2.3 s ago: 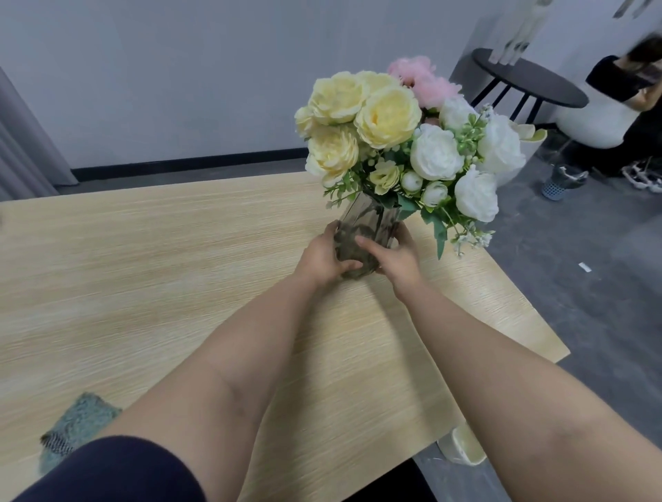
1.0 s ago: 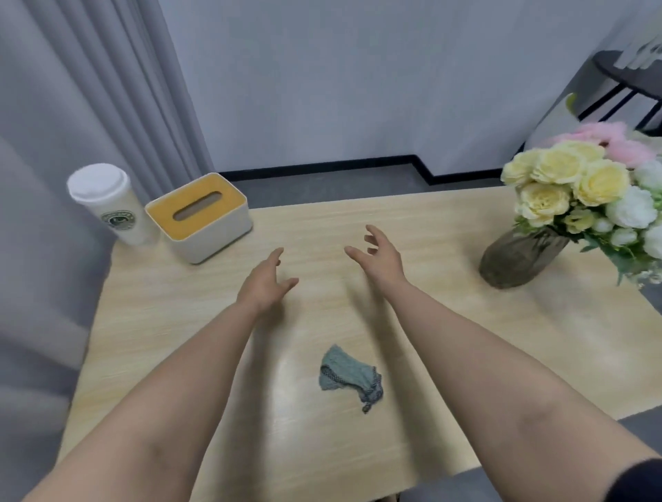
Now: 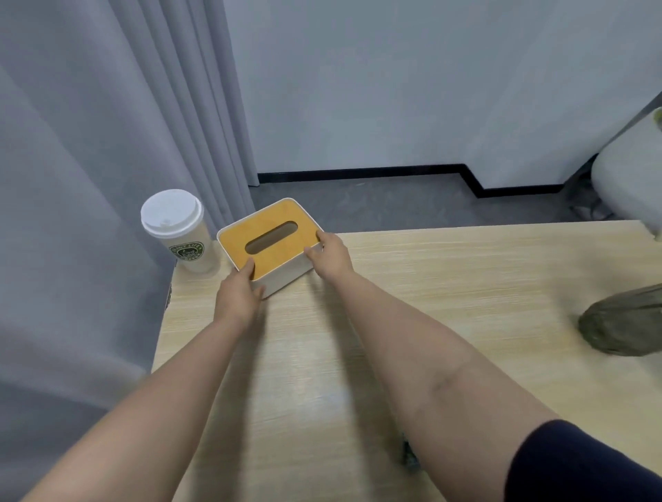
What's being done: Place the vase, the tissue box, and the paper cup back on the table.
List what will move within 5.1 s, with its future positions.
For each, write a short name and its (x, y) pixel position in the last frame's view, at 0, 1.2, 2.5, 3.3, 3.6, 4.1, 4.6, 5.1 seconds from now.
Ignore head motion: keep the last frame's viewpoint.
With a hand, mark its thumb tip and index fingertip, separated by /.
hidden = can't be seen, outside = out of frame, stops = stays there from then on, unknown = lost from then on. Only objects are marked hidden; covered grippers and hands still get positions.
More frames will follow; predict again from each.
white tissue box with orange lid: (272, 246) (547, 305) (538, 307) stops
white lidded paper cup: (182, 234) hidden (185, 237) (205, 228) (289, 230) (500, 306) (656, 379) outside
left hand: (260, 283)/(250, 255) (517, 318)/(513, 294) (200, 280)/(177, 258) (202, 241)/(182, 216) (275, 240)/(264, 212) (496, 301)/(481, 274) outside outside
right hand: (308, 245)/(320, 232) (587, 320)/(602, 317) (230, 233)/(247, 212) (198, 196)/(216, 198) (294, 197)/(313, 202) (554, 287)/(555, 270) outside outside

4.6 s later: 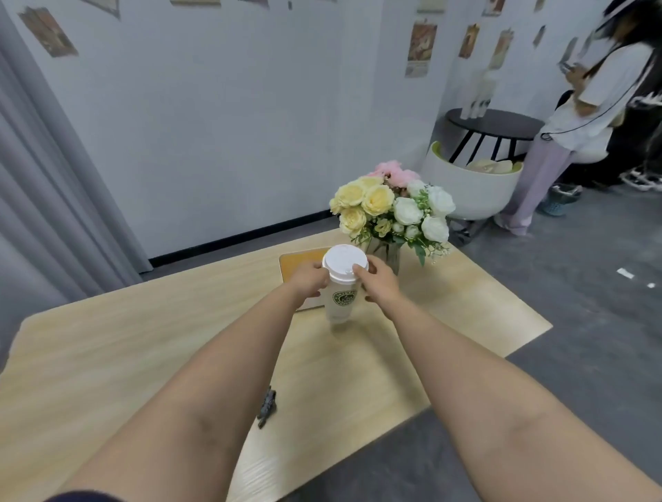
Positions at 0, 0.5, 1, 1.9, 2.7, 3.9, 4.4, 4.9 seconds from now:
white lidded paper cup: (342, 285) (377, 293) (377, 292) (377, 290) (377, 290) hidden hidden hidden
gray-green cleaning cloth: (267, 405) (267, 405) (267, 405) (267, 405) (243, 397) (129, 330) (132, 310) (78, 308)
left hand: (327, 274)/(335, 269) (368, 284)/(364, 271) (371, 283)/(360, 269) (306, 320)/(298, 305) (178, 404)/(182, 391) (44, 392)/(36, 374) (41, 395)/(36, 375) (46, 397)/(41, 380)
right hand: (354, 264)/(360, 255) (389, 276)/(392, 269) (390, 276)/(395, 270) (341, 315)/(348, 312) (239, 404)/(232, 387) (109, 329)/(113, 317) (107, 314)/(113, 300) (61, 311)/(60, 301)

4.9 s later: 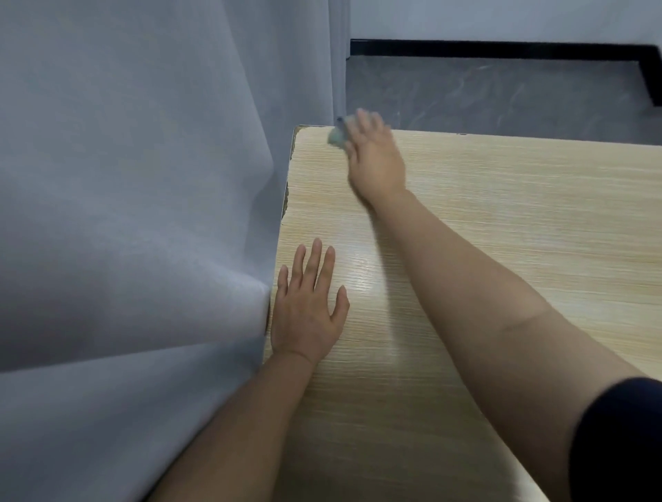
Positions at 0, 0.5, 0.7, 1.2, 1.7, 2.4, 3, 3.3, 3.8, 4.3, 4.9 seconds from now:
gray-green cleaning cloth: (346, 130) (431, 129) (405, 148) (381, 180) (449, 184) (445, 216) (465, 234) (275, 322) (456, 262) (465, 293) (333, 358)
left hand: (339, 286)/(326, 249) (339, 287)/(327, 248) (339, 287)/(327, 249) (334, 328)/(322, 285) (328, 391)/(316, 333) (328, 427)/(316, 369) (327, 432)/(314, 373) (323, 444)/(315, 386) (324, 450)/(314, 388) (324, 472)/(313, 408) (321, 489)/(313, 429)
right hand: (348, 141)/(344, 118) (432, 141)/(434, 116) (405, 160)/(406, 134) (382, 194)/(376, 167) (450, 198)/(455, 171) (442, 232)/(439, 203) (461, 247)/(469, 221) (286, 334)/(268, 309) (454, 274)/(455, 248) (465, 307)/(467, 273) (343, 366)/(330, 333)

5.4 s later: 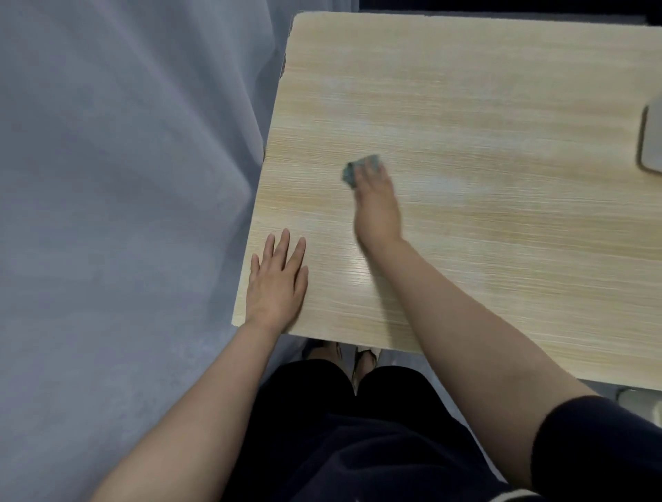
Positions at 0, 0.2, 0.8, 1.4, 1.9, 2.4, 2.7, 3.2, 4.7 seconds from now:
gray-green cleaning cloth: (360, 171) (289, 192) (282, 194) (436, 203) (293, 220) (324, 232) (278, 254) (270, 278) (405, 312)
left hand: (303, 265)/(299, 235) (304, 282)/(300, 258) (297, 298)/(297, 273) (295, 297)/(297, 265) (292, 311)/(292, 282) (286, 338)/(289, 307) (274, 361)/(280, 327) (258, 374)/(262, 338) (274, 364)/(270, 325)
right hand: (368, 190)/(361, 162) (303, 206)/(286, 182) (288, 211)/(281, 189) (430, 218)/(442, 195) (301, 234)/(290, 214) (334, 253)/(321, 226) (293, 269)/(274, 247) (286, 299)/(267, 279) (419, 345)/(406, 308)

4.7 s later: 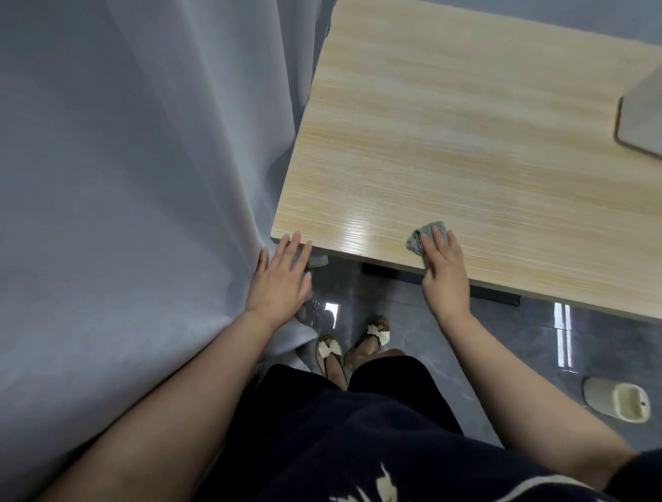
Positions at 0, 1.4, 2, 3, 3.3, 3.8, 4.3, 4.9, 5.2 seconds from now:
gray-green cleaning cloth: (424, 237) (314, 211) (419, 217) outside hidden hidden hidden hidden hidden
left hand: (308, 269)/(306, 236) (314, 267)/(318, 235) (339, 254)/(342, 223) outside unknown
right hand: (434, 266)/(426, 233) (321, 228)/(311, 202) (425, 229)/(426, 206) outside unknown

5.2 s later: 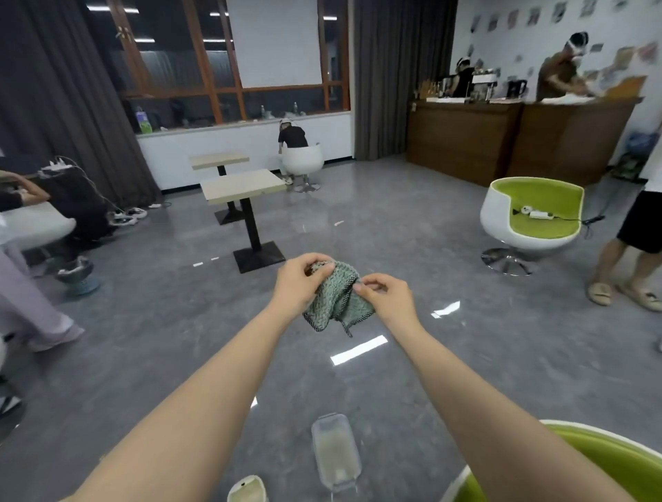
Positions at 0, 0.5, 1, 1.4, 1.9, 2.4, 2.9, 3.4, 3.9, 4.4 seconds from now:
gray-green cleaning cloth: (335, 296) (320, 374) (325, 454) (336, 484) (339, 485) (339, 490) (333, 482) (333, 482) hidden hidden
left hand: (333, 266)/(336, 265) (316, 348)/(318, 348) (322, 428)/(322, 428) (332, 465)/(331, 467) (331, 473)/(331, 462) (335, 483)/(334, 468) (307, 419)/(302, 399) (239, 296)/(227, 271) outside unknown
right hand: (352, 287)/(356, 285) (337, 351)/(338, 351) (338, 426)/(338, 426) (345, 461)/(345, 461) (350, 479)/(348, 463) (345, 481)/(345, 466) (322, 423)/(326, 402) (274, 296)/(279, 268) (114, 201)/(121, 140) unknown

